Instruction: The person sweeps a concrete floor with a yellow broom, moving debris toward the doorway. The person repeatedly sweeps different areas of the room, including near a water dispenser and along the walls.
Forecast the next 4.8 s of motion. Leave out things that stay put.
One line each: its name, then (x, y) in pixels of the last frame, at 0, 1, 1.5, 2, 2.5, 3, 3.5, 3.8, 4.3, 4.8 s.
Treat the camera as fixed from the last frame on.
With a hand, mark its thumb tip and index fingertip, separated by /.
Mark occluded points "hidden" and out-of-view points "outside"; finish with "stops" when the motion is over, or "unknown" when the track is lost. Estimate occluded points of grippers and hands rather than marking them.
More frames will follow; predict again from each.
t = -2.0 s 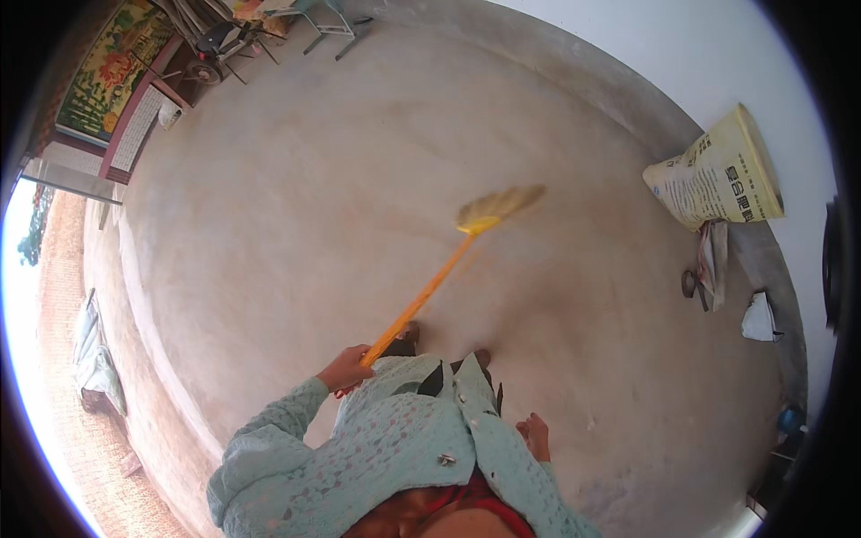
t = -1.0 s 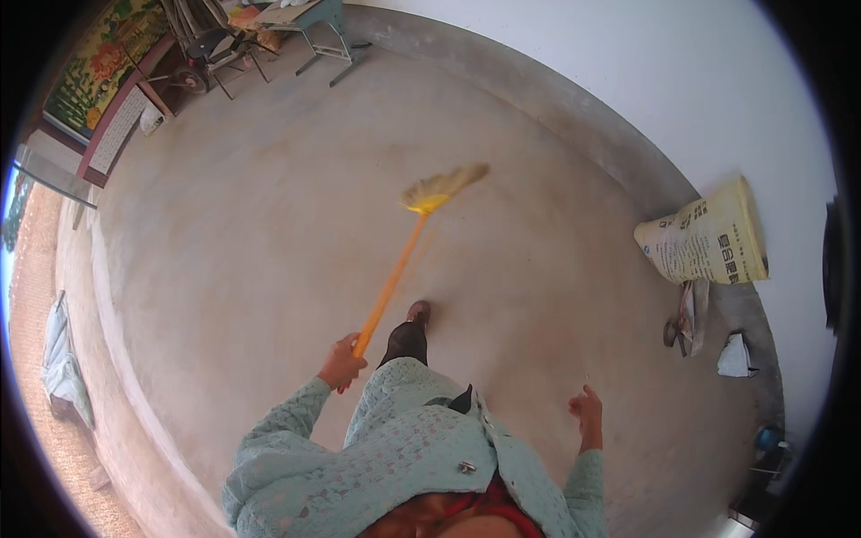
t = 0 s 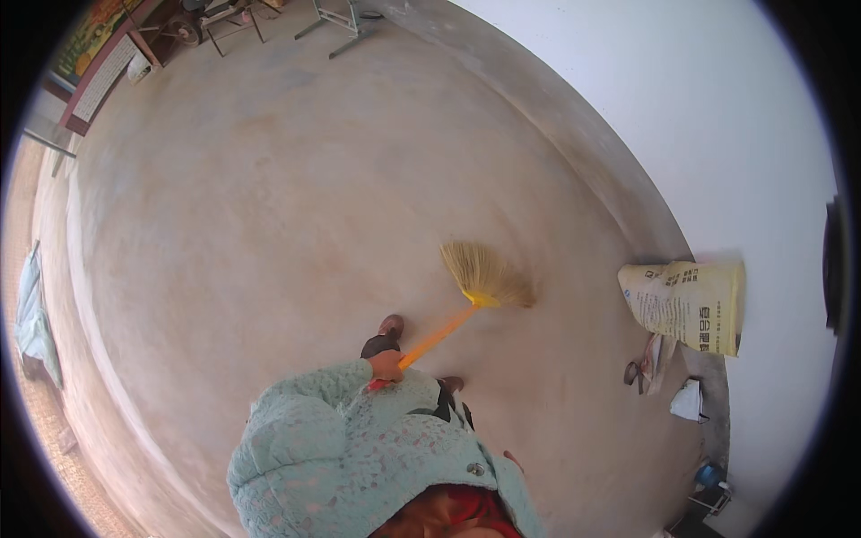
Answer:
yellow broom with orange handle: (460, 317) (486, 224) (529, 345) (561, 410) (502, 348) (542, 467) (581, 365) (575, 366) (572, 478) (550, 478)
left hand: (398, 378)/(403, 369) (439, 308)/(441, 295) (468, 396)/(467, 387) (492, 439)/(498, 430) (487, 424)/(477, 419) (455, 397)/(456, 390) (450, 386)/(448, 377) (451, 387)/(450, 378) (491, 393)/(489, 383) (453, 322)/(449, 324)
right hand: (506, 457)/(509, 449) (475, 490)/(473, 484) (480, 465)/(474, 457) (520, 405)/(514, 406) (480, 376)/(476, 381) (514, 480)/(514, 481) (546, 404)/(546, 401) (558, 390)/(557, 391) (535, 494)/(537, 493) (520, 496)/(518, 496)

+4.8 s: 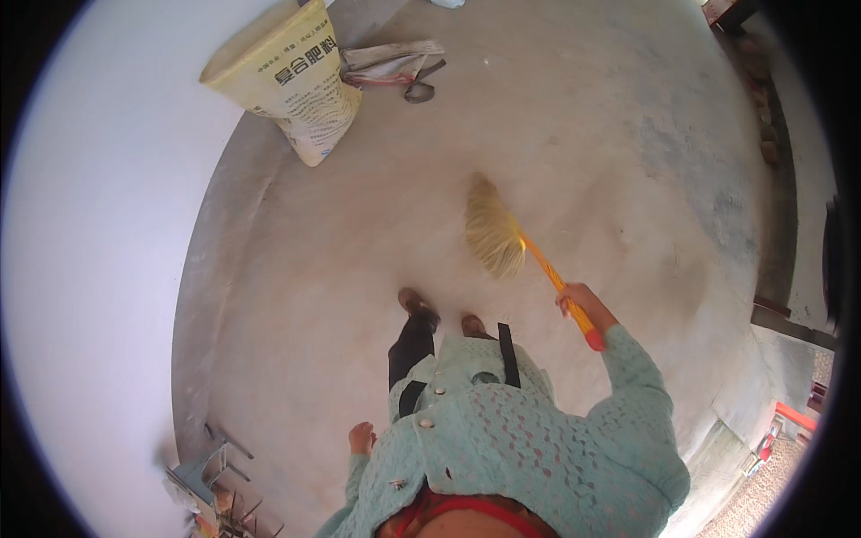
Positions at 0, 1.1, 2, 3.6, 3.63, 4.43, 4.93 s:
yellow broom with orange handle: (535, 254) (469, 170) (395, 91) (486, 31) (501, 32) (498, 41) outside
left hand: (369, 425)/(373, 424) (351, 330)/(355, 331) (355, 208)/(359, 209) (357, 169)/(359, 175) (358, 167)/(359, 173) (365, 129)/(363, 137) (393, 102)/(392, 107)
right hand: (561, 298)/(560, 301) (505, 197)/(506, 200) (436, 110)/(439, 112) (505, 51)/(506, 53) (511, 50)/(512, 52) (525, 57)/(523, 57) outside

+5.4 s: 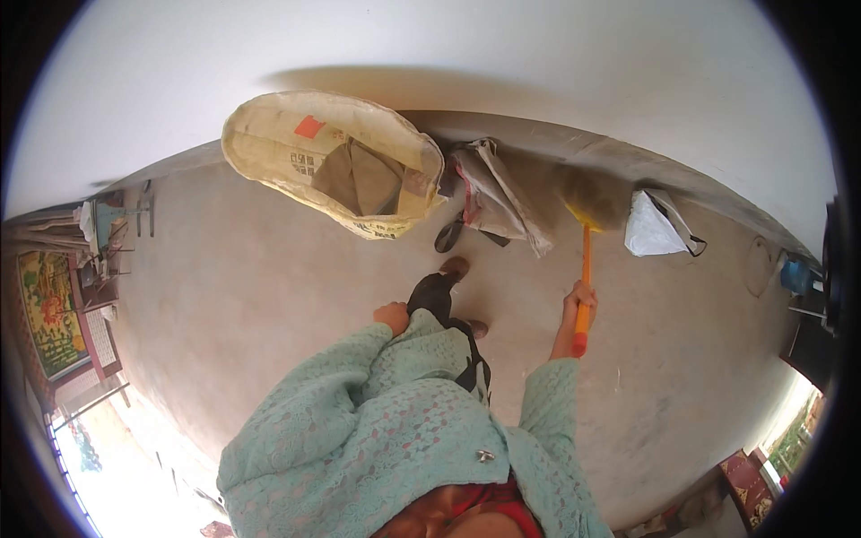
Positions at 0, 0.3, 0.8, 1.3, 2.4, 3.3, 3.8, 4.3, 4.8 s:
yellow broom with orange handle: (588, 250) (592, 293) (583, 404) (540, 367) (595, 280) (580, 448) (532, 432) (534, 465) (417, 464)
left hand: (405, 311)/(403, 310) (410, 310)/(407, 310) (414, 290)/(410, 287) (422, 285)/(417, 282) (393, 285)/(388, 282) (425, 274)/(420, 268) (483, 300)/(478, 293) (506, 281)/(505, 275) (535, 281)/(525, 275)
right hand: (595, 294)/(592, 293) (594, 341)/(591, 342) (553, 430)/(550, 433) (504, 417)/(506, 408) (564, 312)/(560, 313) (537, 457)/(544, 453) (493, 450)/(495, 447) (488, 462)/(490, 462) (429, 463)/(423, 461)

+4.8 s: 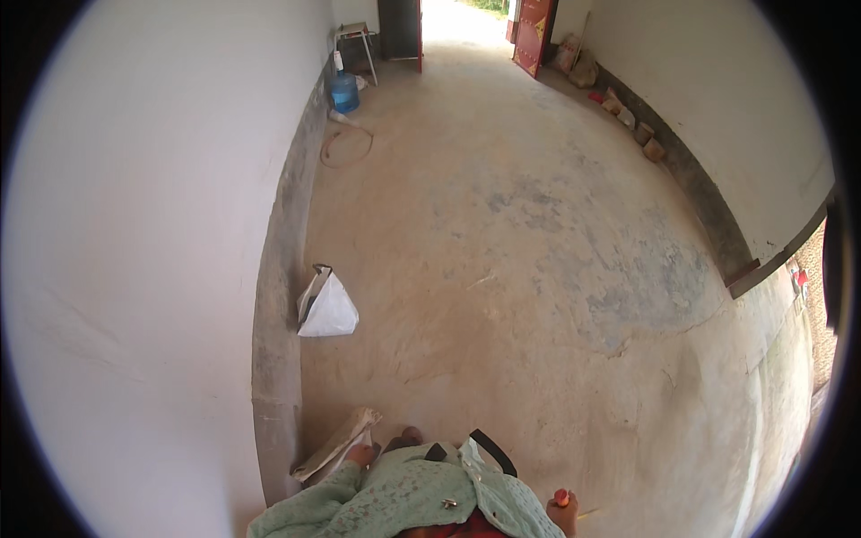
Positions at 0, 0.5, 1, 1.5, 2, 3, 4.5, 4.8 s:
yellow broom with orange handle: (566, 506) (522, 412) (555, 357) (621, 479) (553, 453) (621, 428) (547, 364) (556, 374)
left hand: (374, 449)/(374, 454) (356, 456)/(358, 456) (364, 459)/(364, 459) (386, 443)/(385, 442) (367, 456)/(369, 454) (385, 453)/(383, 452) (506, 427)/(505, 433) (497, 432)/(496, 431)
right hand: (565, 495)/(564, 501) (499, 418)/(505, 411) (572, 393)/(570, 390) (594, 491)/(588, 493) (527, 458)/(535, 455) (589, 449)/(594, 450) (507, 393)/(512, 391) (515, 398)/(514, 395)

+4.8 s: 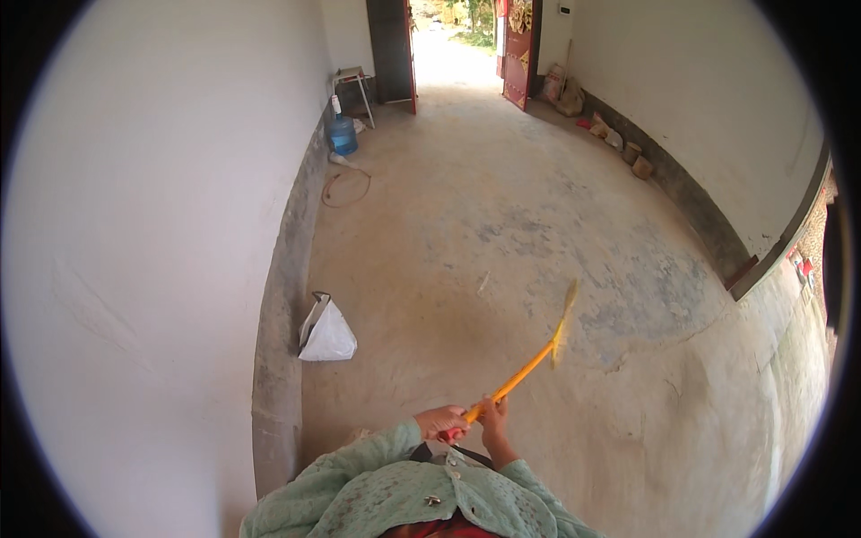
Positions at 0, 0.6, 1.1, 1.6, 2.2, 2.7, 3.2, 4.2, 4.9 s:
yellow broom with orange handle: (526, 371) (467, 428) (466, 366) (473, 374) (478, 381) (474, 354) (488, 421) (510, 319) (570, 400)
left hand: (469, 426)/(470, 426) (417, 436)/(415, 440) (416, 413)/(414, 398) (407, 430)/(413, 414) (430, 420)/(429, 409) (424, 413)/(431, 403) (433, 447)/(440, 440) (475, 374)/(474, 364) (524, 394)/(523, 396)
right hand: (490, 397)/(490, 396) (520, 470)/(516, 472) (525, 472)/(522, 470) (517, 475)/(517, 470) (521, 491)/(521, 487) (512, 494)/(511, 493) (519, 483)/(519, 485) (540, 408)/(537, 407) (531, 409)/(535, 409)

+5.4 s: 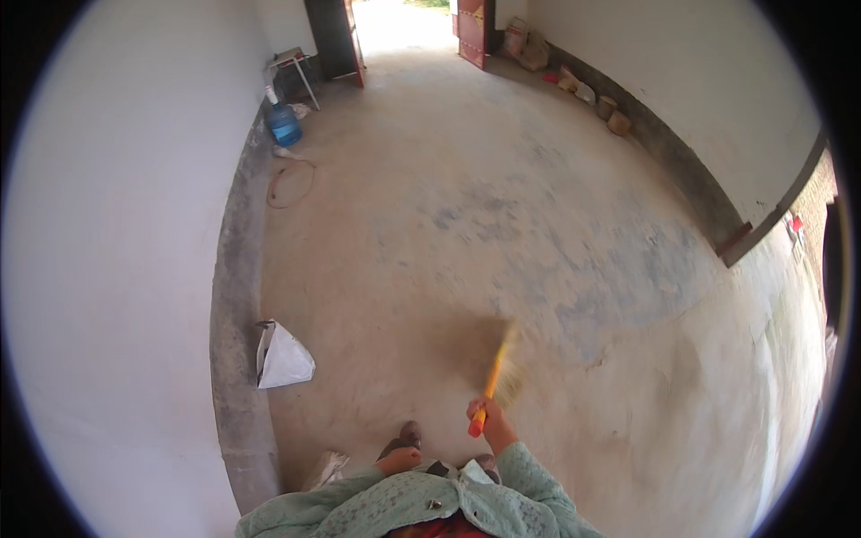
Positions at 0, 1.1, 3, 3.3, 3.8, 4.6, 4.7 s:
yellow broom with orange handle: (495, 377) (587, 476) (583, 356) (628, 364) (660, 466) (649, 365) (657, 379)
left hand: (419, 457)/(416, 461) (386, 448)/(388, 446) (422, 424)/(422, 421) (441, 410)/(439, 410) (502, 375)/(501, 373) stops
right hand: (479, 398)/(482, 401) (568, 492)/(570, 494) (568, 413)/(570, 400) (613, 438)/(618, 423) (635, 482)/(640, 481) (631, 418)/(635, 409) (634, 429)/(640, 420)

